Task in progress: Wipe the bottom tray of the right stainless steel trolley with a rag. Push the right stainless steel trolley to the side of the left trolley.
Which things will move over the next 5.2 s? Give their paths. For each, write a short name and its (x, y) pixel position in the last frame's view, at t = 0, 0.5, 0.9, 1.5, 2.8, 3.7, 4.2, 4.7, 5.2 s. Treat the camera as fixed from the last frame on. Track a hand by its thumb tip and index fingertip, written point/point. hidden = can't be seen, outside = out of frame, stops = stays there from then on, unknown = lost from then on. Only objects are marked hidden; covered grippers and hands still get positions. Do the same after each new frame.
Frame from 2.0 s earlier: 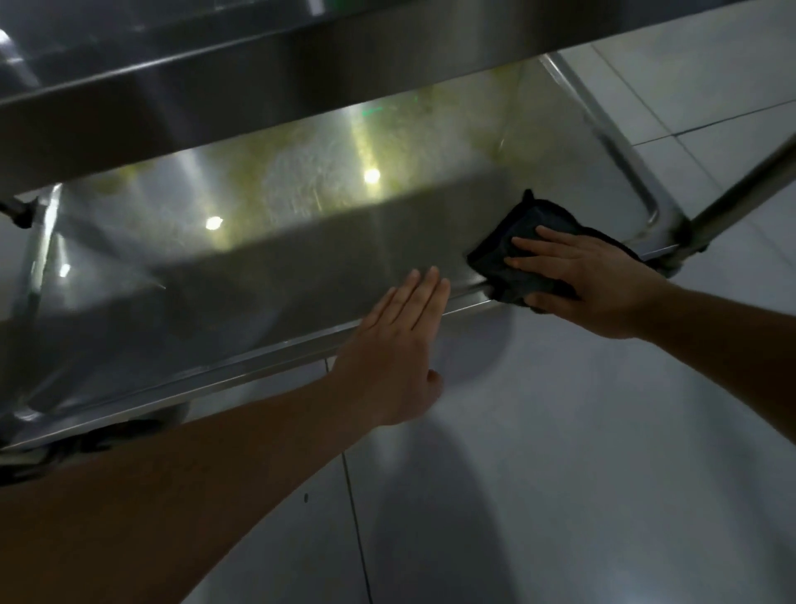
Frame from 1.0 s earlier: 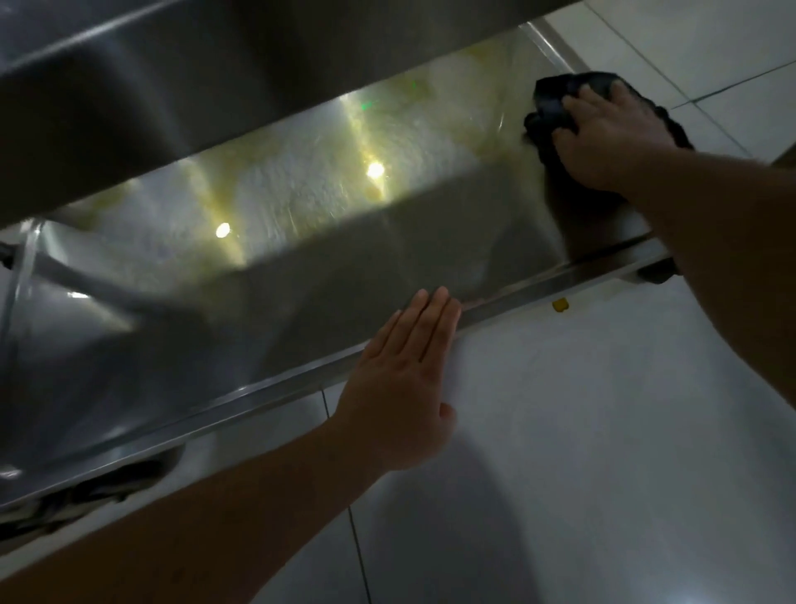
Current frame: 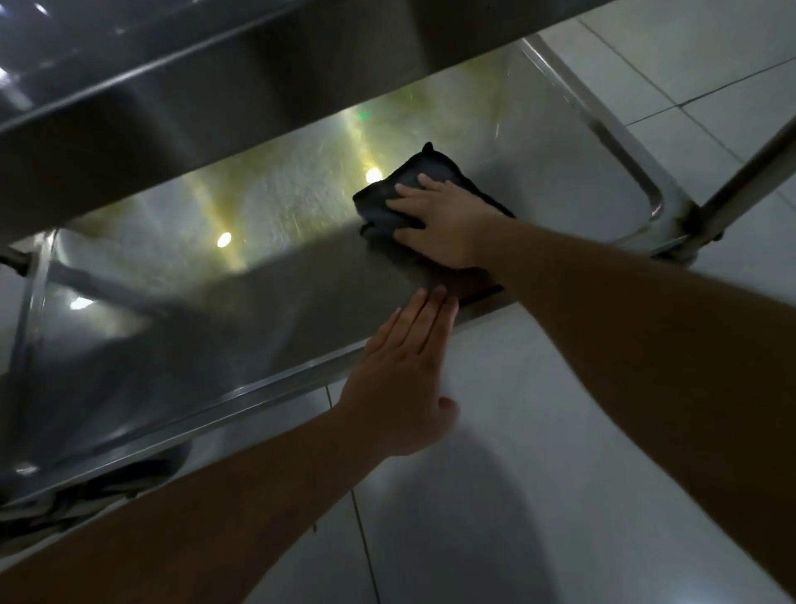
dark cleaning rag: (420, 202) (450, 185) (372, 220) (201, 282) (244, 268) (277, 302) (228, 373) (366, 562) hidden
left hand: (450, 393)/(450, 293) (454, 395)/(450, 297) (275, 441)/(263, 359) (103, 421)/(84, 386) (74, 430)/(47, 396) (87, 426)/(67, 389) (121, 425)/(129, 378) (195, 592)/(194, 505) unknown
right hand: (394, 232)/(388, 197) (410, 198)/(427, 166) (340, 241)/(353, 206) (157, 304)/(178, 264) (196, 280)/(236, 248) (233, 326)/(264, 277) (231, 435)/(199, 382) (356, 577)/(310, 547) unknown

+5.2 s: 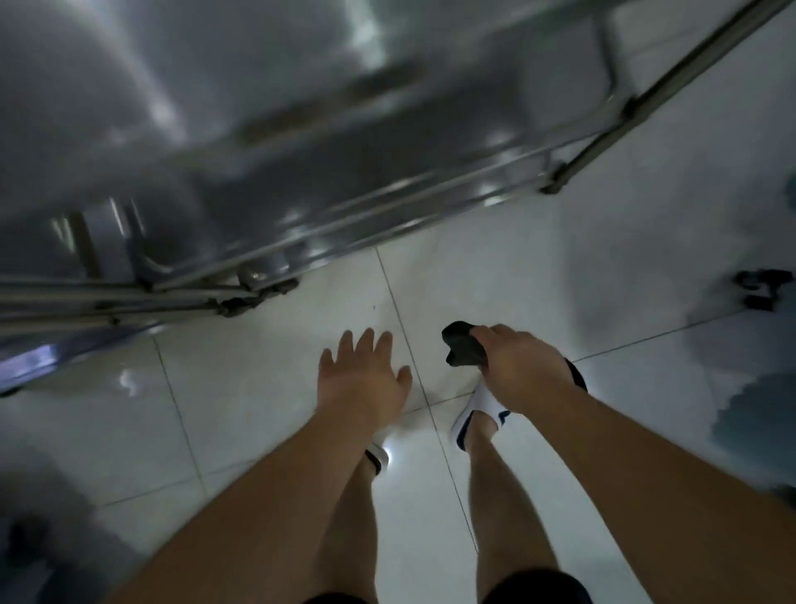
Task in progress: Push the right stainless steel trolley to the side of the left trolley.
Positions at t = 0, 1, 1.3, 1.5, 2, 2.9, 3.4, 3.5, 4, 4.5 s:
dark cleaning rag: (485, 351) hidden hidden hidden hidden hidden hidden hidden hidden outside

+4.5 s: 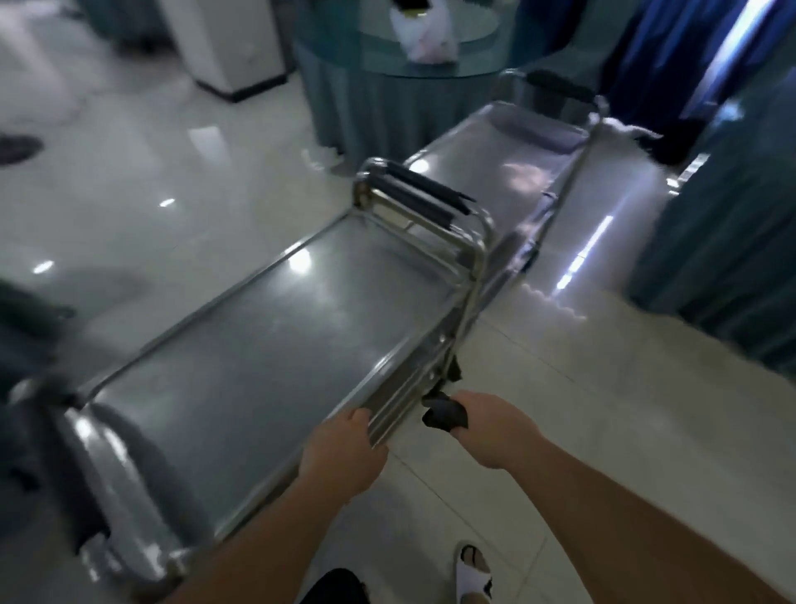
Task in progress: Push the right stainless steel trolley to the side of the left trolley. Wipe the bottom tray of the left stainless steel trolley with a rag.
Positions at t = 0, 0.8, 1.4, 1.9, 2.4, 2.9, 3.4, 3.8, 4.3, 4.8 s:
dark cleaning rag: (449, 413) (351, 529) (364, 515) (333, 507) (292, 510) (256, 526) (293, 524) (269, 529) (253, 503) (242, 489)
left hand: (383, 440)/(368, 411) outside/(283, 602) (349, 577)/(326, 570) (322, 542)/(309, 537) (317, 547)/(302, 536) (285, 581)/(273, 583) (275, 555)/(275, 559) (274, 559)/(276, 566) stops
right hand: (447, 421)/(453, 419) (357, 541)/(353, 519) (370, 521)/(364, 509) (337, 513)/(338, 507) (298, 517)/(289, 506) (262, 531)/(255, 518) (299, 537)/(283, 528) (266, 544)/(252, 534) (248, 520)/(236, 508) (233, 507)/(225, 494)

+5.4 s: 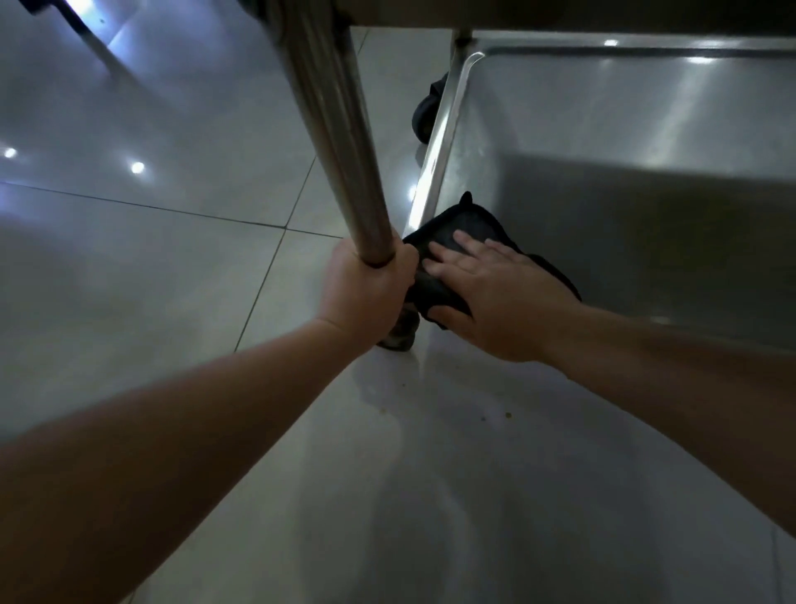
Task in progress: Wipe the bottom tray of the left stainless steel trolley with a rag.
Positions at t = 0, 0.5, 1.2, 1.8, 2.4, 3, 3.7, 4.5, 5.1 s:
dark cleaning rag: (470, 259) (587, 288) outside outside outside outside outside outside outside
left hand: (402, 253)/(393, 270) (423, 356)/(409, 346) (681, 377)/(699, 288) outside outside outside outside outside (739, 426)/(787, 324)
right hand: (433, 303)/(424, 257) (560, 337)/(539, 287) outside/(773, 326) outside outside outside outside outside outside

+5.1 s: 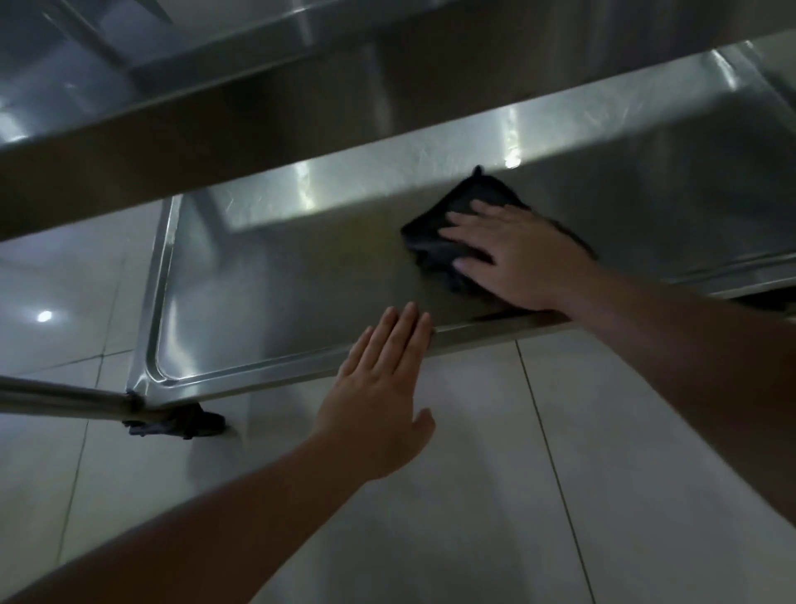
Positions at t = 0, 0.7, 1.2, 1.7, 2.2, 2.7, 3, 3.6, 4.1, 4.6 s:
dark cleaning rag: (478, 232) (389, 278) (391, 205) (454, 193) (218, 281) (308, 280) (322, 297) (654, 210) (721, 148) (502, 268)
left hand: (434, 404)/(420, 312) (316, 411)/(294, 319) (247, 413)/(201, 332) (241, 412)/(195, 334) (241, 412)/(198, 332) (249, 412)/(199, 332) (252, 404)/(212, 322) (421, 320)/(397, 261) (429, 315)/(403, 264) (413, 304)/(402, 263)
right hand: (456, 261)/(446, 228) (376, 318)/(369, 284) (349, 218)/(374, 189) (413, 197)/(435, 173) (198, 309)/(196, 277) (274, 307)/(284, 268) (304, 330)/(297, 294) (638, 238)/(624, 201) (667, 145)/(689, 123) (496, 346)/(470, 264)

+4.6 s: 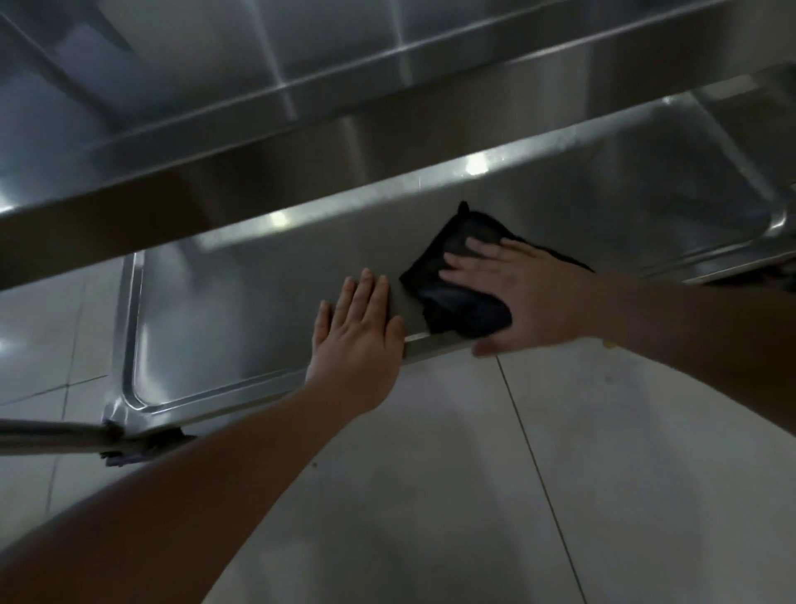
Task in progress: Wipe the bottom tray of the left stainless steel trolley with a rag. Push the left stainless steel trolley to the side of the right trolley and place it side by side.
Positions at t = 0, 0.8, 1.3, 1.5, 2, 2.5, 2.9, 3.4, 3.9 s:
dark cleaning rag: (475, 274) outside hidden hidden hidden hidden hidden hidden hidden
left hand: (393, 313)/(380, 273) outside unknown
right hand: (474, 347)/(444, 271) outside unknown

